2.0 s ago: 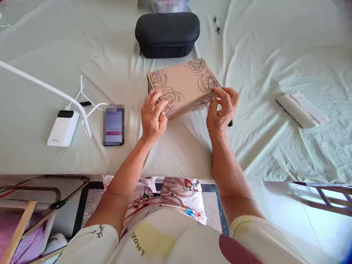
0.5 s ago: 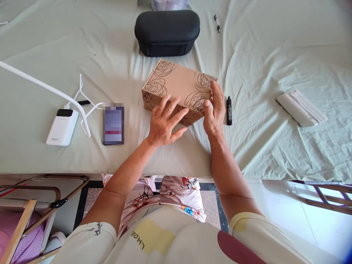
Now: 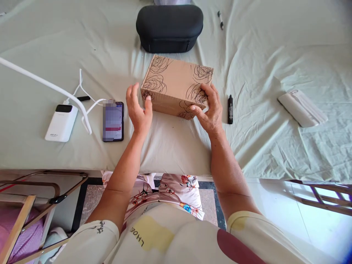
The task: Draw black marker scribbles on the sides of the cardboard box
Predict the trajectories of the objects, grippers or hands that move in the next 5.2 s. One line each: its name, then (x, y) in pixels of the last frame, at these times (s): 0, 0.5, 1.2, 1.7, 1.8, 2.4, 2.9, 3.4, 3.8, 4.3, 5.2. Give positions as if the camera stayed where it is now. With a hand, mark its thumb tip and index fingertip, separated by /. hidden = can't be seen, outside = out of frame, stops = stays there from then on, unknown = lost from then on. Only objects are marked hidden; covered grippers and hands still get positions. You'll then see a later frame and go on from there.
scribbled cardboard box: (178, 86) (179, 82) (181, 84) (180, 80) (180, 80) (179, 79) (177, 78) (177, 78) (178, 77) (175, 78) (169, 70)
left hand: (148, 96)/(140, 85) (156, 104)/(147, 96) (161, 101)/(152, 83) (168, 104)/(172, 86) (166, 105)/(170, 87) (169, 103)/(161, 82) (153, 103)/(143, 86) (151, 110)/(148, 103) (168, 107)/(143, 89) (166, 106)/(139, 87) (153, 96)/(120, 83)
right hand: (187, 108)/(199, 85) (188, 107)/(195, 104) (208, 97)/(213, 81) (170, 107)/(170, 88) (175, 106)/(178, 87) (193, 103)/(203, 77) (192, 104)/(206, 76) (189, 110)/(200, 87) (179, 107)/(208, 83) (181, 106)/(205, 80) (184, 104)/(186, 106)

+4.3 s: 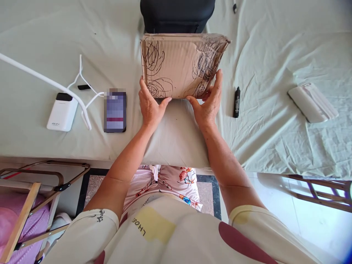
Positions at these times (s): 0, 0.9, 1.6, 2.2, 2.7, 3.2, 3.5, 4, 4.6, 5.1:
scribbled cardboard box: (181, 67) (176, 58) (171, 46) (176, 45) (187, 45) (184, 49) (183, 69) (183, 69) (181, 68) (177, 66)
left hand: (170, 98)/(143, 75) (158, 86)/(123, 70) (179, 97)/(163, 82) (172, 98)/(161, 82) (167, 92)/(159, 77) (173, 96)/(153, 74) (172, 93)/(152, 67) (174, 96)/(165, 79) (179, 96)/(165, 79) (174, 89)/(161, 76)
right hand: (186, 97)/(213, 69) (189, 95)/(191, 98) (182, 100)/(182, 101) (199, 90)/(215, 77) (197, 91)/(200, 98) (185, 100)/(199, 83) (185, 99)/(200, 77) (186, 95)/(195, 84) (186, 91)/(197, 77) (179, 91)/(192, 78)

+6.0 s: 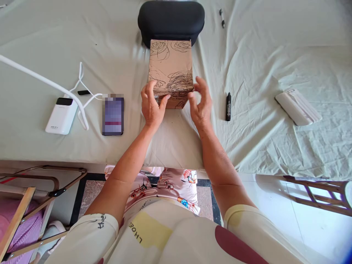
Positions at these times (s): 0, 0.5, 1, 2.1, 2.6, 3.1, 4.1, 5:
thick black marker: (228, 106) (219, 96) (213, 97) (185, 112) (219, 99) (211, 97) hidden (208, 93)
black smartphone: (113, 116) (113, 116) (113, 116) (113, 116) (113, 116) (111, 116) (131, 104) (169, 99)
left hand: (168, 93)/(155, 81) (166, 96)/(157, 81) (166, 95)/(156, 81) (167, 95)/(154, 78) (160, 96)/(148, 74) (131, 91)/(112, 78) (139, 98)/(119, 76) (149, 97)/(148, 76)
right hand: (193, 91)/(196, 75) (212, 105)/(212, 94) (215, 96)/(211, 89) (175, 109)/(171, 106) (212, 91)/(207, 84) (194, 104)/(209, 87) (205, 93)/(199, 87) (173, 131)/(161, 113)

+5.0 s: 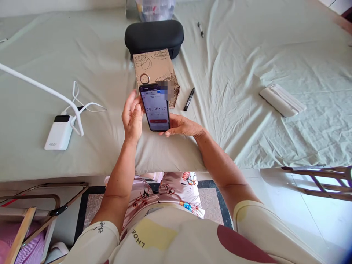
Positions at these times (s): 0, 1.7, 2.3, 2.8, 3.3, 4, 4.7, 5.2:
scribbled cardboard box: (156, 76) (156, 76) (156, 76) (157, 79) (156, 78) (149, 82) (151, 83) (155, 75)
thick black marker: (189, 99) (189, 99) (189, 99) (189, 99) (189, 99) (186, 92) (205, 95) (188, 102)
black smartphone: (156, 107) (111, 109) (106, 126) stops
left hand: (138, 107)/(136, 88) (119, 107)/(93, 92) (116, 122)/(105, 107) (155, 111)/(138, 93) (161, 117)/(150, 90) (152, 112)/(142, 93) (153, 111)/(140, 92) (163, 117)/(161, 99)
right hand: (165, 135)/(153, 120) (167, 117)/(161, 104) (186, 97)/(194, 81) (165, 109)/(167, 87) (158, 115)/(166, 106) (177, 105)/(171, 99) (196, 98)/(203, 93) (168, 106)/(177, 95)

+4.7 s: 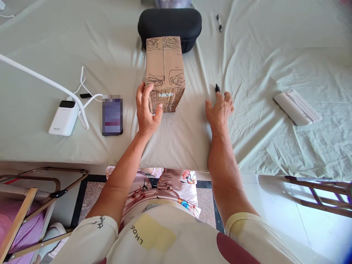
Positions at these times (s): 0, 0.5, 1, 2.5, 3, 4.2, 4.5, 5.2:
scribbled cardboard box: (165, 74) (171, 66) (161, 68) (157, 82) (176, 83) (170, 83) (170, 83) (176, 77)
thick black marker: (218, 94) (205, 98) stops
left hand: (162, 105)/(150, 84) (172, 113)/(171, 93) (183, 117)/(182, 94) (172, 109)/(166, 97) (173, 114)/(174, 104) (152, 100)/(145, 94) (152, 100)/(145, 94) (148, 100)/(138, 82)
right hand: (207, 96)/(214, 92) (179, 102)/(189, 91) (184, 101)/(186, 89) (171, 110)/(168, 106) (182, 103)/(181, 96) (193, 97)/(194, 95) (187, 106)/(190, 104) (208, 93)/(213, 82)

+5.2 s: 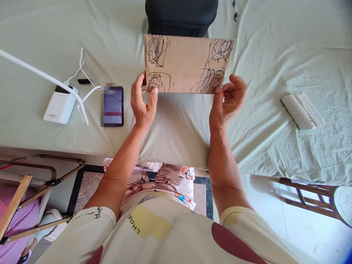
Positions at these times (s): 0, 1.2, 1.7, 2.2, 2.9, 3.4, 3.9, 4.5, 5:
scribbled cardboard box: (188, 65) (181, 75) (184, 74) (181, 75) (167, 68) (176, 64) (170, 63) (177, 60) (178, 63)
left hand: (154, 90)/(143, 69) (178, 101)/(176, 79) (180, 101)/(183, 82) (176, 101)/(179, 81) (186, 108)/(175, 80) (183, 107)/(183, 93) (170, 96)/(167, 86) (153, 91)/(152, 86) (152, 88)/(148, 92)
right hand: (220, 87)/(226, 75) (214, 90)/(215, 81) (182, 97)/(184, 81) (216, 91)/(216, 76) (189, 104)/(183, 88) (212, 87)/(216, 68) (193, 93)/(189, 89) (200, 91)/(202, 79) (187, 96)/(192, 98)

